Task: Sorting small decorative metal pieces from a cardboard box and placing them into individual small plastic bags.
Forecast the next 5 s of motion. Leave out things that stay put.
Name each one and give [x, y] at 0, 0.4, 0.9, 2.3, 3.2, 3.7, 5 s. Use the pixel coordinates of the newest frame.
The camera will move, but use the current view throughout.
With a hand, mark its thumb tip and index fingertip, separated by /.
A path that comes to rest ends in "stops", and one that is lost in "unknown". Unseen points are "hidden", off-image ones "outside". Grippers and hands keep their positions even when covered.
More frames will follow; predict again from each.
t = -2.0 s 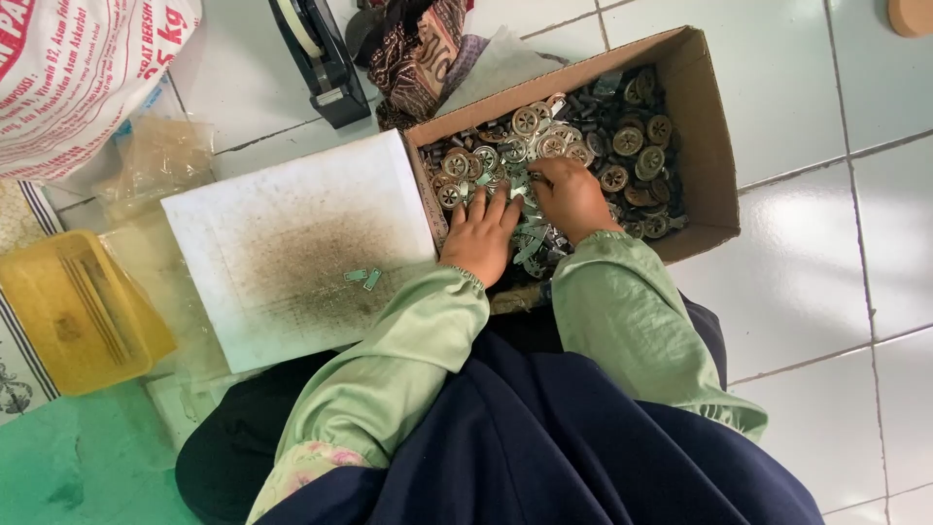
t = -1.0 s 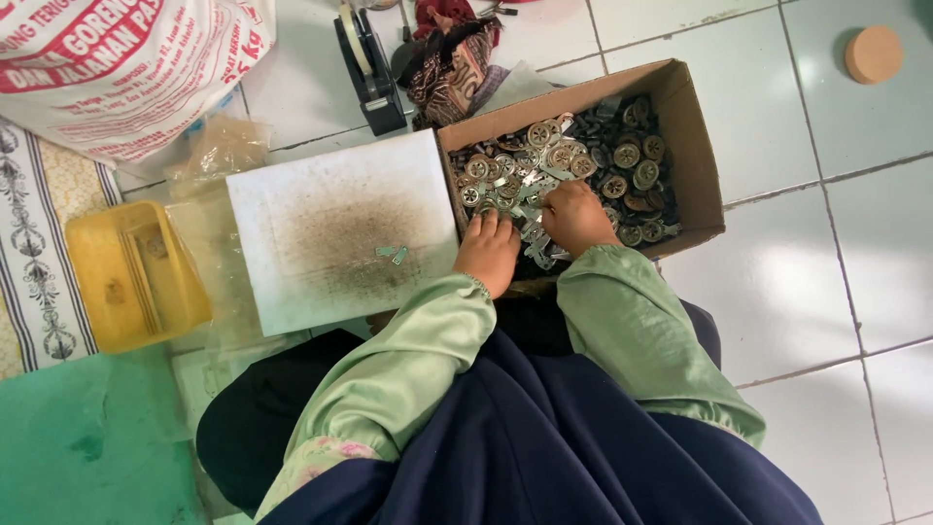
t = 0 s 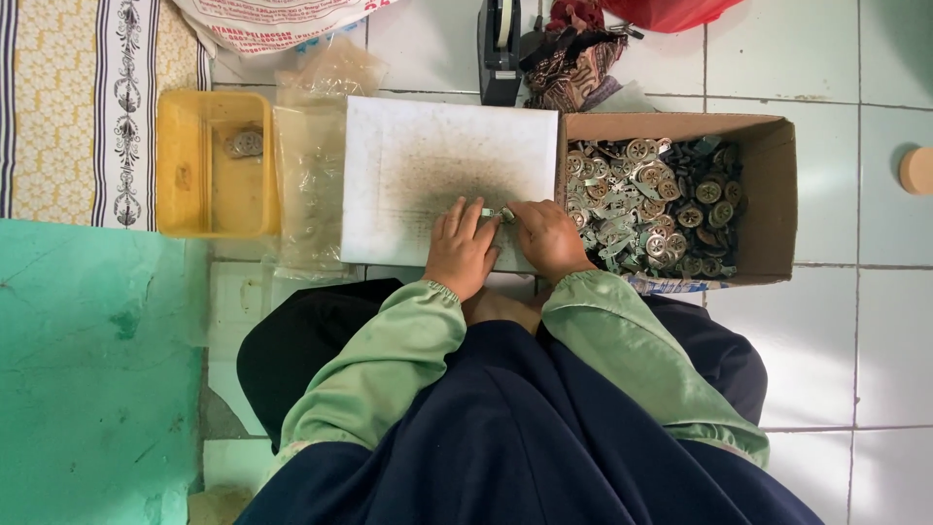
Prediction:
small flat silver metal tab: hidden hidden hidden hidden [619, 195] [513, 195] hidden
left hand: [496, 246]/[497, 218] [509, 253]/[507, 226] [608, 253]/[605, 240] [602, 248]/[607, 234] [600, 256]/[609, 242] [488, 218]/[490, 190] [608, 251]/[608, 230]
right hand: [522, 217]/[508, 203] [524, 229]/[515, 218] [651, 234]/[642, 221] [597, 194]/[602, 175] [622, 202]/[620, 192] [523, 202]/[520, 187] [634, 206]/[632, 198]

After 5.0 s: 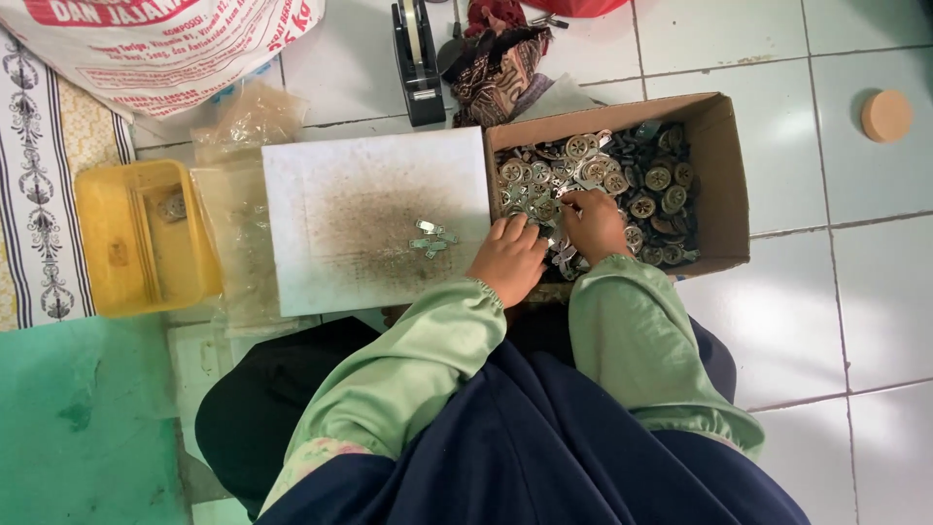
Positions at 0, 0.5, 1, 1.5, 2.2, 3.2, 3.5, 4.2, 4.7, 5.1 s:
small flat silver metal tab: hidden hidden hidden hidden [537, 200] [451, 247] [451, 258] hidden hidden hidden
left hand: [544, 262]/[542, 240] [516, 247]/[518, 224] [511, 230]/[507, 220] [524, 232]/[514, 221] [529, 235]/[516, 229] [440, 285]/[432, 260] [454, 289]/[450, 267] [549, 276]/[547, 255] [549, 280]/[543, 246] [544, 272]/[551, 252]
right hand: [567, 209]/[564, 202] [547, 208]/[548, 199] [524, 195]/[521, 188] [523, 199]/[516, 185] [540, 207]/[541, 201] [453, 255]/[447, 241] [463, 268]/[454, 257] [581, 240]/[573, 229] [571, 265]/[551, 261] [583, 229]/[577, 222]

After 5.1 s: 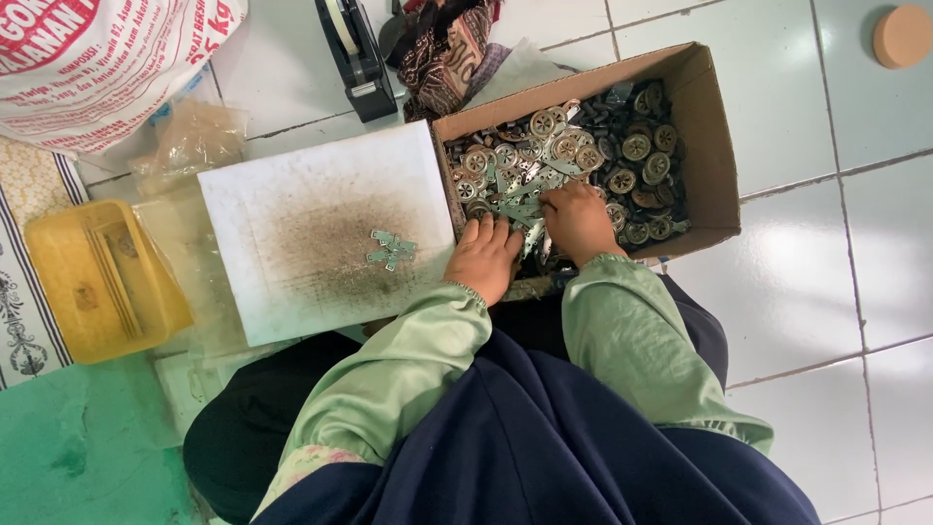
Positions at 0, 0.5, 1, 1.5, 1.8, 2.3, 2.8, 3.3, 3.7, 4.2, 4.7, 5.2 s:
small flat silver metal tab: hidden hidden hidden hidden hidden hidden [546, 200] [486, 264] [404, 281] [389, 269] stops
left hand: [510, 257]/[517, 233] [525, 264]/[524, 217] [520, 264]/[507, 240] [515, 264]/[511, 233] [513, 259]/[508, 238] [506, 256]/[508, 234] [507, 248]/[509, 234] [489, 265]/[481, 256] [409, 283]/[404, 270] [398, 272]/[391, 266] [423, 302]/[420, 300] [532, 262]/[526, 257]
right hand: [548, 206]/[542, 198] [541, 217]/[541, 204] [544, 208]/[541, 199] [539, 204]/[543, 200] [539, 212]/[542, 199] [541, 210]/[543, 204] [555, 205]/[550, 198] [499, 264]/[500, 251] [422, 276]/[420, 265] [415, 266]/[405, 256] [459, 295]/[448, 283] [585, 224]/[576, 211]

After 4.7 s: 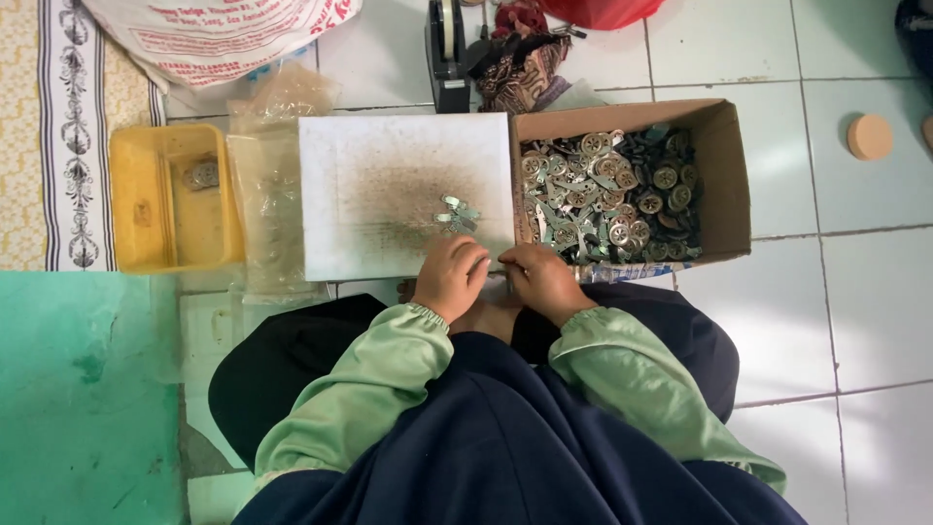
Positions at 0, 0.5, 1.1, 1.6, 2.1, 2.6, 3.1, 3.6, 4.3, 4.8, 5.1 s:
small flat silver metal tab: hidden hidden hidden [598, 223] [569, 237] hidden hidden hidden hidden hidden hidden
left hand: [488, 258]/[485, 255] [581, 247]/[574, 244] [576, 260]/[563, 243] [567, 247]/[567, 237] [560, 237]/[560, 236] [553, 245]/[557, 243] stops
right hand: [510, 268]/[501, 256] [622, 230]/[615, 220] [588, 236]/[589, 225] [603, 228]/[601, 224] [580, 248]/[572, 241] [573, 237]/[562, 223] [626, 213]/[614, 203] [614, 218]/[594, 210] [617, 213]/[603, 202] [603, 224]/[604, 214] [607, 221]/[604, 217]

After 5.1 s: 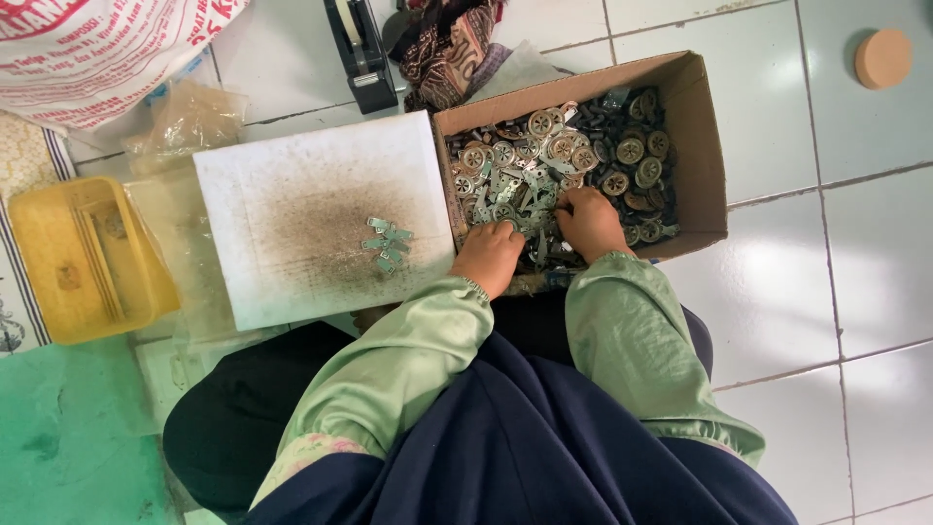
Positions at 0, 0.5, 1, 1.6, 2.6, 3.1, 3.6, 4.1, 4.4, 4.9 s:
small flat silver metal tab: [558, 209] [497, 232] [381, 246] hidden hidden hidden hidden hidden hidden hidden
small flat silver metal tab: hidden hidden hidden hidden hidden hidden [557, 226] [519, 235] hidden hidden
left hand: [504, 251]/[511, 244] [468, 268]/[465, 267] [366, 264]/[361, 262] [407, 275]/[402, 266] [523, 272]/[516, 247] [524, 272]/[517, 247] [517, 258]/[517, 240] [514, 253]/[511, 242] [512, 254]/[511, 250] [512, 258]/[514, 251]
right hand: [564, 214]/[561, 208] [510, 242]/[506, 230] [395, 249]/[384, 242] [422, 272]/[414, 261] [561, 216]/[570, 203] [570, 229]/[574, 216] [562, 230]/[561, 227] [530, 255]/[521, 244] [547, 203]/[551, 173] [568, 192]/[550, 187]

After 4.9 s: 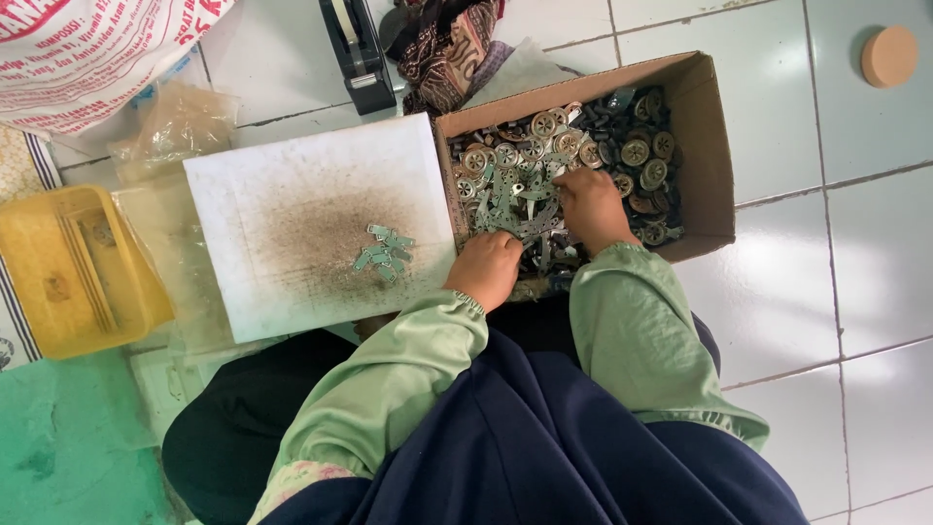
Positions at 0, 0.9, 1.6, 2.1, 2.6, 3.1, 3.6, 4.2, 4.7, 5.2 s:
small flat silver metal tab: hidden hidden hidden hidden hidden [376, 254] [357, 248] hidden hidden hidden
small flat silver metal tab: hidden hidden hidden hidden [534, 185] [400, 241] [377, 239] hidden hidden hidden
left hand: [514, 257]/[515, 249] [514, 256]/[514, 251] [512, 256]/[512, 256] [506, 256]/[508, 257] [508, 262]/[512, 262] [378, 261]/[372, 254] [354, 251]/[349, 246] [511, 256]/[507, 250] [515, 245]/[515, 238] [507, 249]/[514, 231]
right hand: [570, 188]/[552, 182] [564, 183]/[557, 172] [541, 178]/[532, 170] [557, 150]/[563, 137] [537, 186]/[536, 181] [413, 246]/[413, 238] [386, 243]/[386, 236] [541, 229]/[534, 216] [578, 184]/[574, 176] [565, 190]/[563, 182]

